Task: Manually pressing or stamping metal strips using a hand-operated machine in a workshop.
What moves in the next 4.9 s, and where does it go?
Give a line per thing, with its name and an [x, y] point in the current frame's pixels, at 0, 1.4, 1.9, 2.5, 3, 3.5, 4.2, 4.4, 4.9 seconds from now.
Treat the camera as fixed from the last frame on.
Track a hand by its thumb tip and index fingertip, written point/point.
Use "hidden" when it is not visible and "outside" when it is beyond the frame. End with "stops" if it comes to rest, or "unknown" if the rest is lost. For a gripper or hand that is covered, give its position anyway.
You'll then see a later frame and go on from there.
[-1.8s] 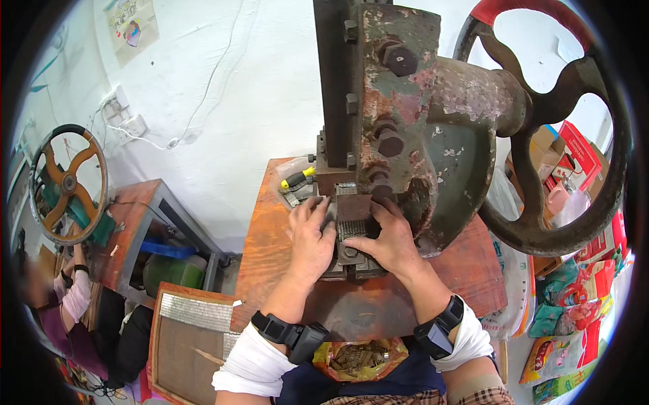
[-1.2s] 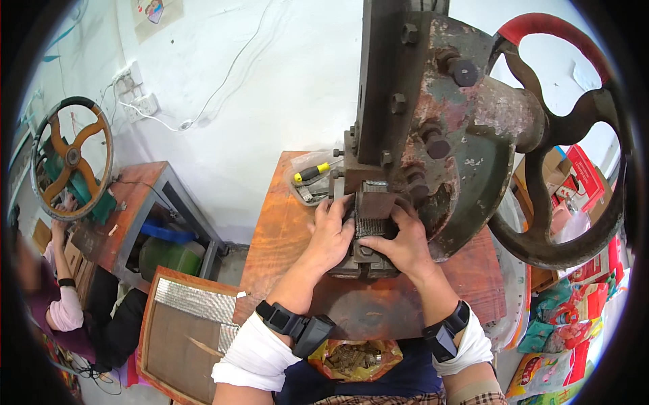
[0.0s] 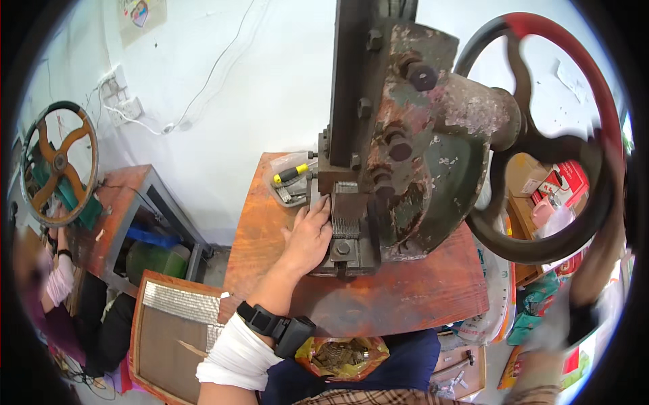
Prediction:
bunch of silver metal strips: [346, 225] [342, 227] [309, 213] [325, 301] [332, 300] [282, 318] [331, 355] [340, 357] [340, 357]
left hand: [332, 226]/[334, 203] [361, 241]/[335, 206] [317, 229]/[302, 211] [321, 318]/[300, 279] [328, 315]/[313, 283] [255, 297]/[297, 305] [325, 352]/[320, 352] [265, 340]/[255, 335] [221, 341]/[210, 334]

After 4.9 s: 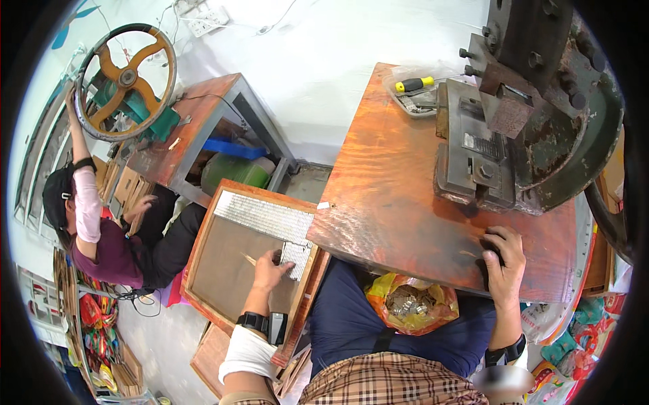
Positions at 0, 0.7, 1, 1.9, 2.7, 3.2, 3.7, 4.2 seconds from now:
bunch of silver metal strips: [291, 257] [286, 253] [280, 254] [528, 150] [505, 140] [520, 146] [507, 143] [507, 148]
left hand: [291, 262]/[280, 254] [287, 262]/[277, 250] [283, 257]/[274, 248] [470, 134]/[469, 120] [453, 135]/[459, 113] [455, 140]/[460, 118] [460, 138]/[465, 116] [462, 147]/[466, 124]
right hand: [481, 253]/[490, 239] [482, 251]/[490, 238] [476, 253]/[485, 240] [474, 251]/[482, 236] [462, 158]/[497, 124] [504, 171]/[524, 145] [484, 163]/[504, 142] unknown

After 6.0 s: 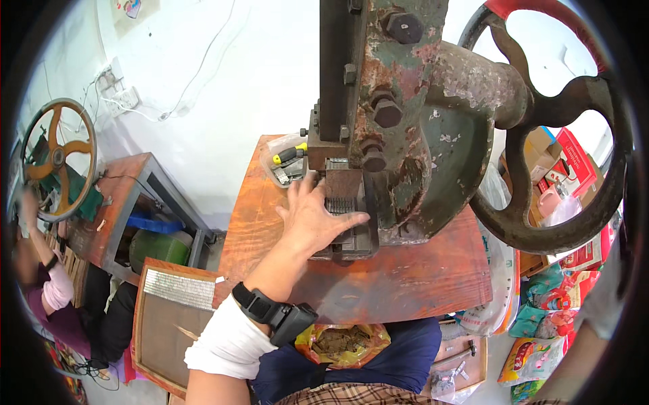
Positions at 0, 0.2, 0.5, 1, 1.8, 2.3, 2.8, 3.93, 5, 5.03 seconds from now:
bunch of silver metal strips: [342, 207] [302, 194] [302, 199] [317, 288] [278, 305] [332, 347] [320, 347] hidden hidden hidden
bunch of silver metal strips: hidden hidden hidden [219, 331] [219, 331] [219, 331] [220, 327] [190, 329] [275, 299] [277, 298]
left hand: [362, 223]/[330, 181] [327, 210]/[306, 185] [305, 215]/[286, 200] [320, 306]/[304, 276] [242, 280]/[278, 283] [324, 339]/[330, 339] [228, 332]/[212, 328] [205, 331]/[197, 324] [157, 291]/[145, 288] [158, 290]/[146, 286]

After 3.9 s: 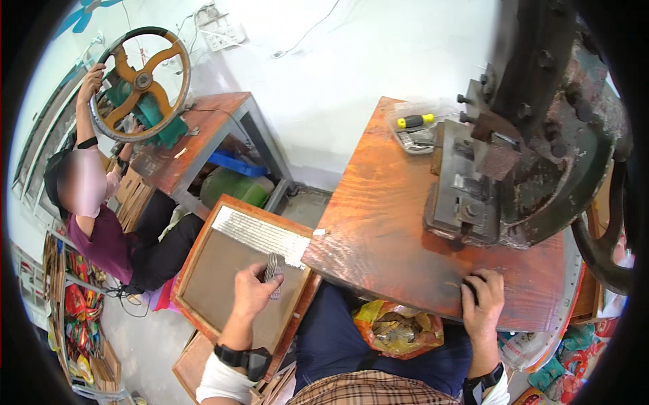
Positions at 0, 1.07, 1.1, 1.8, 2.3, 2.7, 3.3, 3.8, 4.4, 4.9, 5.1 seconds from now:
bunch of silver metal strips: [274, 274] [386, 265] [387, 265] [391, 263] [393, 265] [395, 266] [383, 253] [395, 256] [410, 259] [458, 187] [478, 174]
small bunch of silver metal strips: [223, 220] [229, 219] [230, 219] [218, 233] [216, 235] [218, 232] [207, 242] [389, 235] hidden hidden hidden
left hand: [281, 279]/[274, 269] [234, 225]/[222, 219] [235, 224]/[223, 218] [223, 237]/[217, 230] [221, 238]/[217, 233] [218, 237]/[216, 232] [204, 243]/[201, 236] [372, 246]/[381, 225] [388, 274]/[392, 242] [434, 201]/[415, 173] [466, 184]/[445, 171]
right hand: [467, 288]/[472, 280] [418, 279]/[416, 256] [420, 280]/[418, 257] [423, 273]/[418, 252] unknown

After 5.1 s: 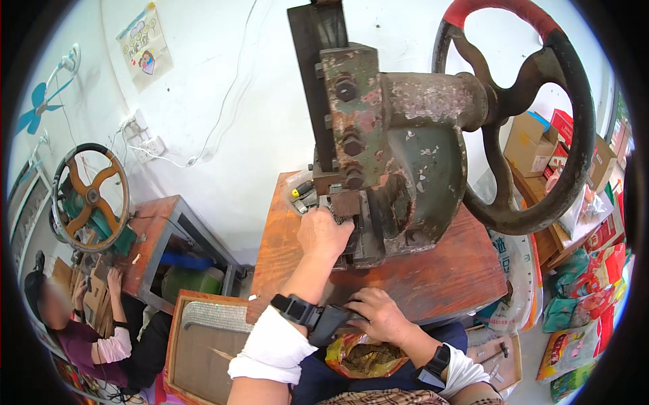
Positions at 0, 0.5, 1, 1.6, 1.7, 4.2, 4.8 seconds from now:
bunch of silver metal strips: [338, 217] [344, 224] [348, 222] [349, 223] [350, 224] [362, 225] [340, 223]
left hand: [350, 223]/[331, 220] [327, 216]/[331, 207] [330, 217]/[332, 199] [329, 221]/[332, 200] [329, 221]/[333, 201] [340, 218]/[345, 202] [352, 230]/[331, 214]
right hand: [353, 322]/[349, 305] [376, 274]/[378, 261] [353, 222]/[365, 194] [356, 236]/[369, 204] [356, 236]/[370, 204] unknown

